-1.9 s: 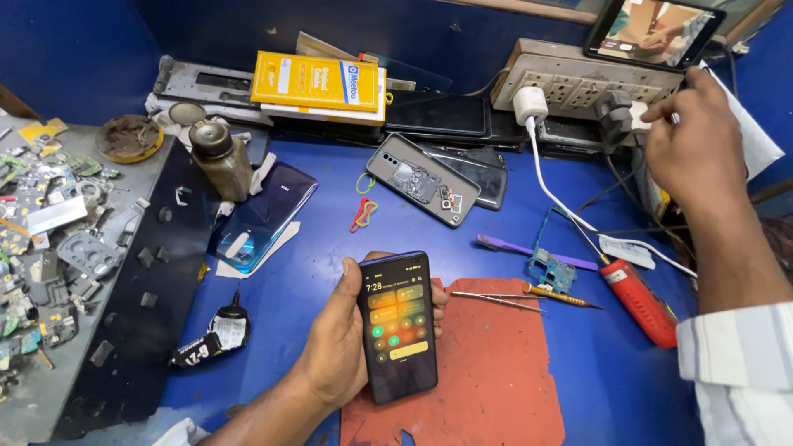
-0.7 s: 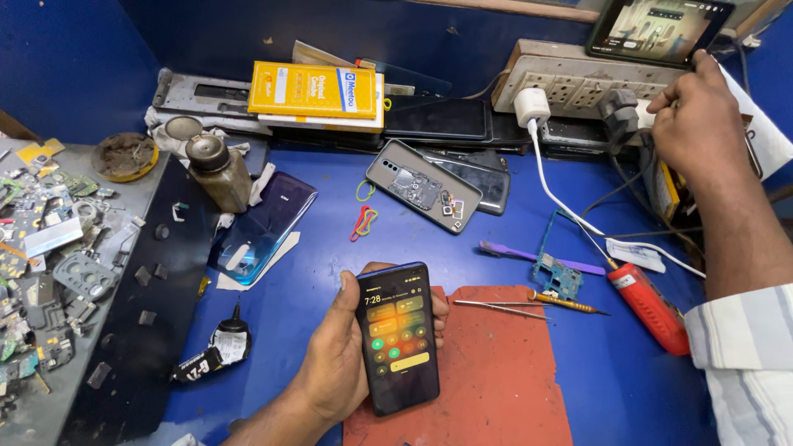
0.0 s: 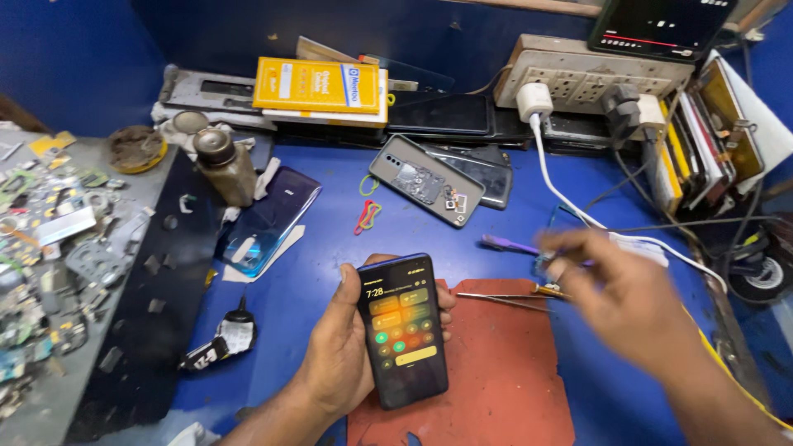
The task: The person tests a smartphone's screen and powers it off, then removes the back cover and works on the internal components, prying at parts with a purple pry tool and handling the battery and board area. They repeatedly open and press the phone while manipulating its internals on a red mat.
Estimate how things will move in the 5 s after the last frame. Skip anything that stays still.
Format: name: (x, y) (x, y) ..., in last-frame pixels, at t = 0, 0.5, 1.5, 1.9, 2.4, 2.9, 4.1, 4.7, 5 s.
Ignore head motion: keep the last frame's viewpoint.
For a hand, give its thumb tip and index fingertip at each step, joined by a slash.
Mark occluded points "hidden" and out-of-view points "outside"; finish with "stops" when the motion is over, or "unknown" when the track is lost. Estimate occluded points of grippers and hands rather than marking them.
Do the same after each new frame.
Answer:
blue-edged smartphone without back cover: (404, 331) (439, 379) (463, 359) (464, 366) (468, 379) (486, 395) (486, 392) (485, 389) (474, 381)
left hand: (340, 270)/(430, 288) (349, 308)/(463, 311) (437, 328)/(439, 302) (446, 338)/(441, 312) (461, 367)/(462, 344) (476, 394)/(473, 371) (477, 397)/(472, 372) (473, 386)/(474, 360) (455, 351)/(454, 329)
right hand: (564, 273)/(554, 252) outside/(439, 380) (489, 403)/(462, 344) (486, 404)/(464, 374) (507, 417)/(471, 370) (535, 396)/(459, 402) (532, 393)/(458, 401) (539, 383)/(459, 385) (537, 371)/(451, 372)

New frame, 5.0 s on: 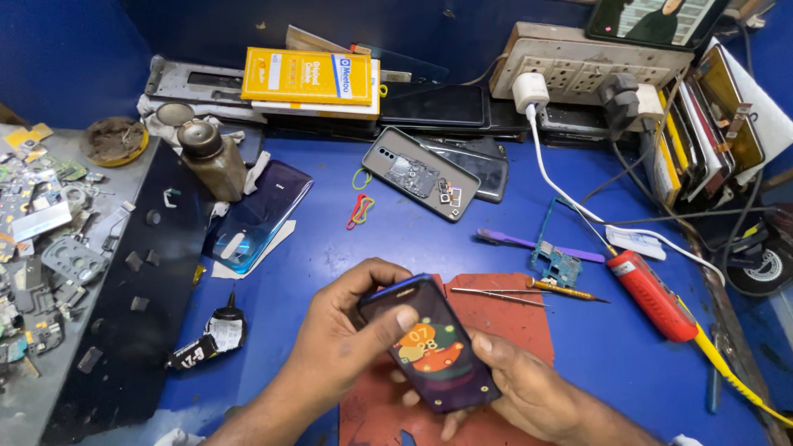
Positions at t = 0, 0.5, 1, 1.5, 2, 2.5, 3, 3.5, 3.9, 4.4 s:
blue-edged smartphone without back cover: (429, 342) (439, 322) (446, 316) (439, 310) (440, 309) (442, 308) (446, 309) (432, 303) stops
left hand: (409, 312)/(412, 296) (427, 331)/(408, 258) (418, 343)/(411, 244) (406, 323)/(404, 238) (408, 317)/(407, 238) (398, 301)/(404, 238) (402, 301)/(405, 241) (388, 292)/(391, 237) stops
right hand: (484, 333)/(413, 337) (500, 314)/(432, 326) (508, 310)/(437, 310) (485, 324)/(435, 295) (457, 357)/(443, 305) (460, 350)/(442, 303) (445, 368)/(446, 305) (463, 347)/(440, 297) (466, 351)/(439, 300) (467, 358)/(440, 300)

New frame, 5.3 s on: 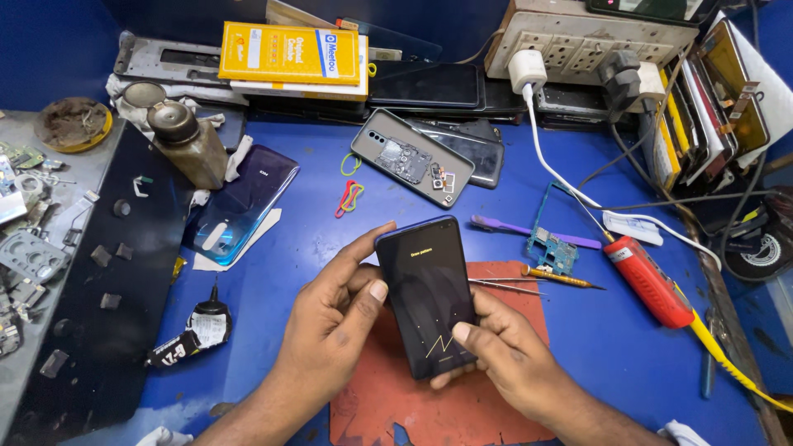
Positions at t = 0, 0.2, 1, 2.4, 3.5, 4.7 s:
blue-edged smartphone without back cover: (429, 297) (429, 298) (440, 302) (422, 300) (411, 318) (420, 301)
left hand: (381, 289)/(386, 229) (381, 289)/(386, 229) (398, 298)/(403, 241) (377, 280)/(379, 232) (355, 268)/(363, 274) (391, 305)/(386, 253)
right hand: (457, 328)/(429, 304) (461, 325)/(429, 303) (454, 326)/(436, 307) (451, 364)/(427, 293) (444, 386)/(419, 312) (455, 370)/(431, 295)

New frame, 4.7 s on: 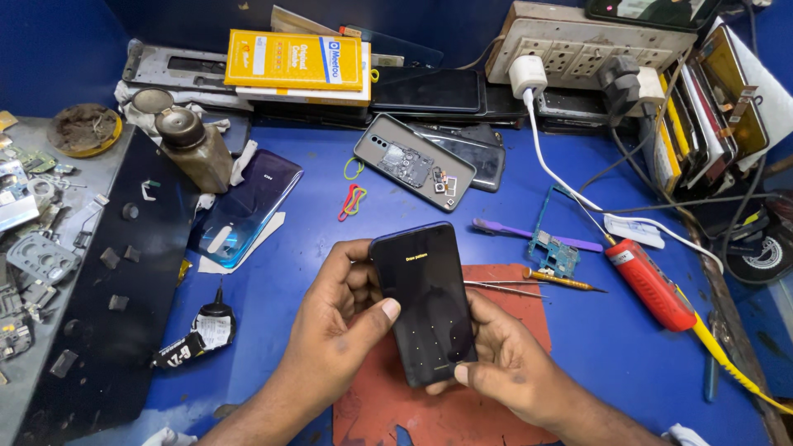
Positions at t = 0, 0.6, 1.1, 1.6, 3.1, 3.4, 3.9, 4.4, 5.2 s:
blue-edged smartphone without back cover: (423, 304) (421, 306) (396, 348) (395, 349) (403, 330) (426, 330) (424, 329) (427, 330) (419, 313)
left hand: (393, 306)/(389, 256) (380, 286)/(389, 254) (317, 257)/(406, 250) (328, 256)/(403, 240) (373, 279)/(389, 252) (367, 305)/(412, 261) (363, 301)/(410, 255) (367, 302)/(412, 255) (365, 282)/(388, 230)
right hand: (457, 372)/(433, 297) (462, 378)/(431, 303) (452, 418)/(401, 349) (444, 420)/(392, 350) (444, 392)/(409, 323) (464, 328)/(425, 329) (477, 323)/(425, 324) (475, 322)/(423, 324) (449, 351)/(428, 299)

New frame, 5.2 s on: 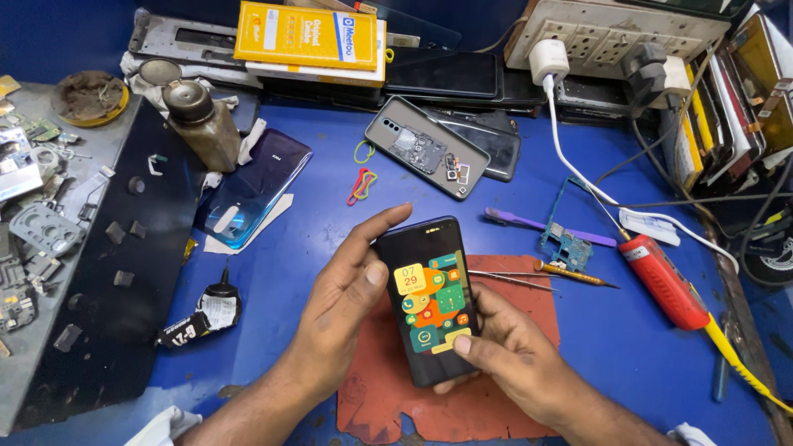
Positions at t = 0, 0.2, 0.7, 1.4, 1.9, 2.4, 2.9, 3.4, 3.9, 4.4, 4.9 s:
blue-edged smartphone without back cover: (430, 301) (430, 300) (441, 296) (436, 286) (440, 282) (437, 278) (439, 292) (436, 302) (438, 313) (443, 320) (443, 319)
left hand: (378, 267)/(401, 215) (379, 265)/(401, 214) (389, 274)/(409, 213) (383, 265)/(397, 204) (399, 275)/(397, 202) (379, 260)/(396, 206) (412, 304)/(414, 223) (408, 288)/(417, 247) (413, 293)/(428, 268) stops
right hand: (458, 340)/(437, 287) (461, 346)/(439, 289) (465, 329)/(449, 292) (465, 356)/(447, 280) (466, 348)/(455, 275) (468, 333)/(451, 275) (468, 347)/(463, 282) (464, 355)/(457, 284) (450, 369)/(437, 295) stops

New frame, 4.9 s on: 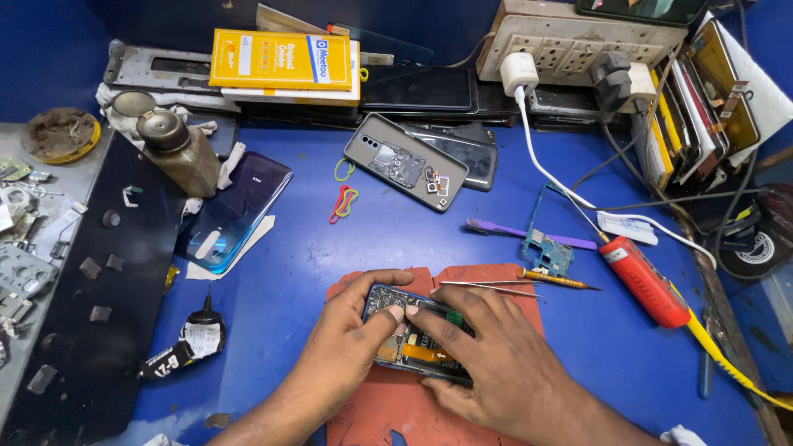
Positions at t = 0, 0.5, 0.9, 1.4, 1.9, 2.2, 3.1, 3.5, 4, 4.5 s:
blue-edged smartphone without back cover: (428, 332) (424, 332) (425, 333) (424, 333) (424, 334) (424, 333) (424, 334) (425, 333) (423, 333) (419, 314)
left hand: (397, 310)/(411, 281) (397, 308)/(409, 279) (397, 310)/(410, 280) (395, 311)/(409, 282) (398, 311)/(411, 279) (398, 310)/(411, 279) (398, 311)/(412, 282) (397, 311)/(412, 281) (398, 312)/(411, 281) (362, 274)/(388, 251)
right hand: (436, 386)/(416, 308) (434, 390)/(426, 302) (431, 390)/(415, 310) (431, 385)/(415, 312) (432, 390)/(422, 310) (431, 390)/(422, 310) (431, 390)/(422, 311) (430, 389)/(419, 316) (432, 389)/(421, 314) (463, 361)/(447, 298)

